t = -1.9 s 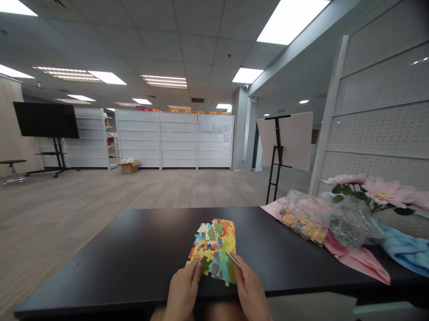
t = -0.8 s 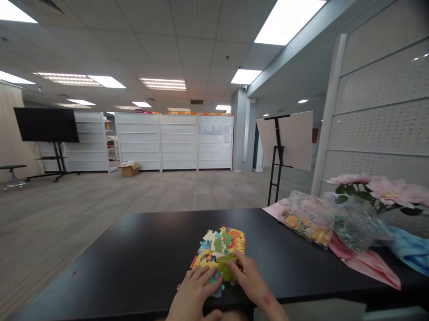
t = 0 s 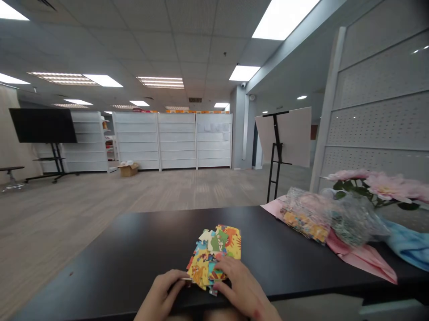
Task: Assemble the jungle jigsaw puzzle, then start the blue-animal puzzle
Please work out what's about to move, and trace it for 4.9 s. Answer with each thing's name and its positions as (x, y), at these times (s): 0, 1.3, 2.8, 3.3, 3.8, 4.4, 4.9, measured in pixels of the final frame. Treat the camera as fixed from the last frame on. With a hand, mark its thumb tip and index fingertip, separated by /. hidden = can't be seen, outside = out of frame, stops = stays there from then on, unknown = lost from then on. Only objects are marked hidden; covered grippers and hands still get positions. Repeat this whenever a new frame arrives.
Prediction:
colorful jungle jigsaw puzzle pieces: (214, 255) (212, 264) (207, 255) (215, 253) (215, 254) (218, 256) (220, 255)
left hand: (187, 282)/(193, 283) (193, 301)/(198, 297) (196, 301)/(208, 292) (220, 296)/(227, 294) unknown
right hand: (216, 287)/(213, 271) (218, 288)/(216, 271) (221, 289)/(209, 269) (229, 264)/(221, 264) (226, 268)/(222, 270) (235, 265)/(232, 272) (242, 266)/(234, 270)

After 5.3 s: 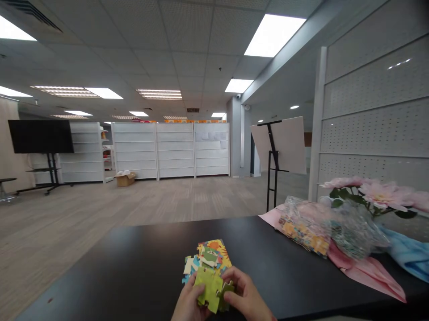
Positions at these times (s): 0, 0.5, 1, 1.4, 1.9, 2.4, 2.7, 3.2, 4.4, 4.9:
colorful jungle jigsaw puzzle pieces: (210, 272) (208, 274) (207, 270) (205, 267) (210, 258) (202, 250) (201, 251) (207, 251) (216, 250) (211, 251)
left hand: (210, 281)/(209, 267) (208, 277)/(203, 266) (185, 312)/(203, 295) (190, 302)/(197, 291) (183, 267)/(191, 263) (185, 271)/(192, 252) (183, 266)/(192, 245) (178, 263)/(192, 243) (168, 253)/(185, 237) (207, 268)/(207, 240)
right hand: (224, 297)/(223, 284) (224, 284)/(226, 280) (218, 302)/(211, 289) (229, 262)/(226, 262) unknown

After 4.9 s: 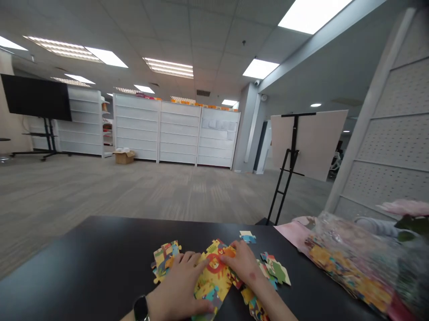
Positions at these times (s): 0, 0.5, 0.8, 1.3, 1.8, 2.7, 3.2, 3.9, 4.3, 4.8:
colorful jungle jigsaw puzzle pieces: (216, 278) (215, 285) (215, 286) (211, 291) (207, 297) (210, 279) (212, 282) (212, 282) (210, 279) (207, 277)
left hand: (210, 316)/(212, 262) (202, 291)/(214, 269) outside/(212, 267) outside/(210, 267) (195, 289)/(209, 269) (192, 254)/(190, 245) (199, 301)/(205, 258) (199, 297)/(209, 265) (199, 276)/(203, 252) (199, 267)/(202, 252)
right hand: (223, 256)/(230, 251) (224, 247)/(224, 239) (221, 261)/(221, 248) (223, 251)/(224, 242) (214, 271)/(210, 258) (228, 247)/(222, 245) (224, 245)/(222, 242) (217, 276)/(213, 261) (218, 295)/(216, 270) (214, 267)/(214, 253)

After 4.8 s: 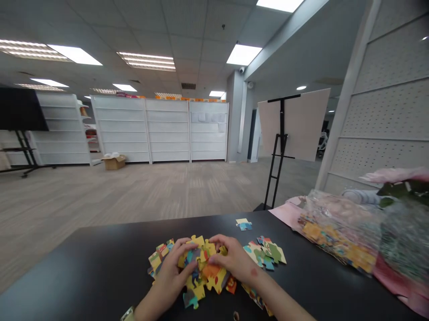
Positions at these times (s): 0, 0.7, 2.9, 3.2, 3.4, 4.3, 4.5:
colorful jungle jigsaw puzzle pieces: (204, 269) (203, 278) (194, 285) (200, 277) (193, 288) (219, 273) (213, 271)
left hand: (195, 261)/(198, 247) (200, 271)/(198, 239) outside/(226, 315) outside/(220, 305) (173, 298)/(179, 263) outside/(227, 259) (210, 298)/(211, 247)
right hand: (210, 259)/(210, 245) (207, 255)/(202, 238) (219, 246)/(216, 250) (208, 266)/(205, 253) (210, 254)/(205, 250) (225, 241)/(231, 231) (216, 255)/(219, 234)

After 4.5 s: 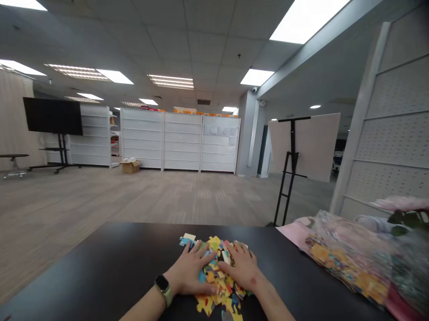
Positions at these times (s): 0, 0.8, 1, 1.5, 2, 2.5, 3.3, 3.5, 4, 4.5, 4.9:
colorful jungle jigsaw puzzle pieces: (219, 275) (217, 282) (213, 287) (217, 285) (220, 291) (212, 283) (207, 272) (215, 276) (200, 270) (207, 267) (206, 269)
left hand: (216, 295)/(218, 252) (204, 265)/(204, 248) (209, 291)/(212, 255) (207, 295)/(213, 255) (218, 315)/(221, 281) (208, 276)/(211, 253) (213, 315)/(228, 294) (220, 297)/(226, 263) (185, 315)/(196, 280) (233, 296)/(234, 260) (185, 306)/(195, 266)
right hand: (222, 261)/(226, 243) (225, 254)/(223, 247) (215, 297)/(212, 252) (237, 262)/(224, 247) (231, 273)/(219, 247) (217, 294)/(217, 261) (212, 279)/(207, 259) (221, 302)/(217, 271) (195, 267)/(194, 251) (226, 296)/(222, 270) (214, 253)/(221, 235)

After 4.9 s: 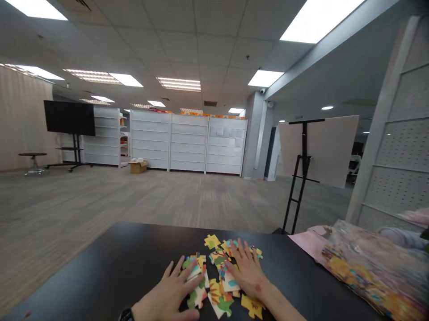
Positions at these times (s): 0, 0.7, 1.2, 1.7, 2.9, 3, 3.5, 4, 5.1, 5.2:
colorful jungle jigsaw puzzle pieces: (218, 278) (237, 285) (225, 288) (226, 288) (240, 286) (241, 286) (238, 287) (227, 282) (234, 276) (239, 277)
left hand: (198, 318)/(207, 275) (240, 319)/(251, 290) (201, 317)/(215, 285) outside/(255, 309) unknown
right hand: (226, 261)/(232, 242) (254, 307)/(243, 277) (235, 255)/(238, 242) (242, 282)/(230, 269) outside/(227, 280) outside/(244, 288) (251, 263)/(251, 245) (230, 301)/(222, 268) (224, 290)/(219, 268) (233, 277)/(228, 266)

